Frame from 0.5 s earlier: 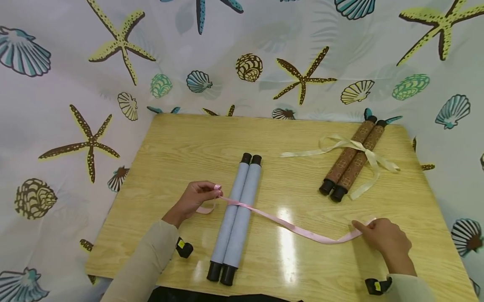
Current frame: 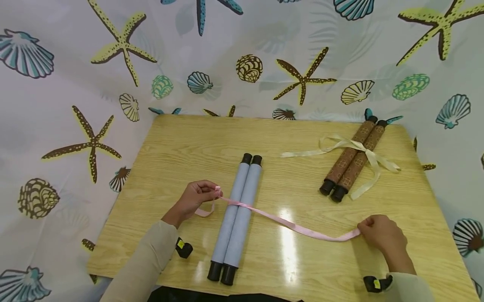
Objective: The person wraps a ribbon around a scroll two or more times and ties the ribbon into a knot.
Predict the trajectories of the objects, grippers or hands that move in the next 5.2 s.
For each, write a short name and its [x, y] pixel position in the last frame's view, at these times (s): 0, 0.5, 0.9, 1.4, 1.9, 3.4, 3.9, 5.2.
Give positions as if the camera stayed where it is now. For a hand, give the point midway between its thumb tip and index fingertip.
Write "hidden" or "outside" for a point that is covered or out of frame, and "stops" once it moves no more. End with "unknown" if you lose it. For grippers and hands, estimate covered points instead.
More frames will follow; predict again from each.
left hand: [221, 190] [221, 190] [221, 191] [222, 191] [226, 186] [210, 182] [216, 217] [277, 226]

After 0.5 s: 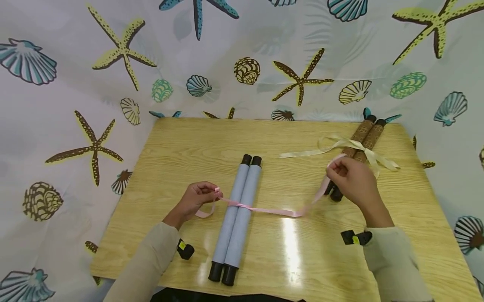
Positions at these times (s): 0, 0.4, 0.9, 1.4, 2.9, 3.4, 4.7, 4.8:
pink ribbon: [243, 206] [241, 206] [239, 204] [239, 204] [236, 199] [234, 199] [239, 205] [238, 205]
left hand: [221, 191] [221, 192] [222, 192] [225, 187] [210, 183] [216, 218] [276, 226] [271, 233]
right hand: [325, 170] [268, 137] [216, 147] [227, 169] [241, 182] [240, 181] [239, 184] [238, 185]

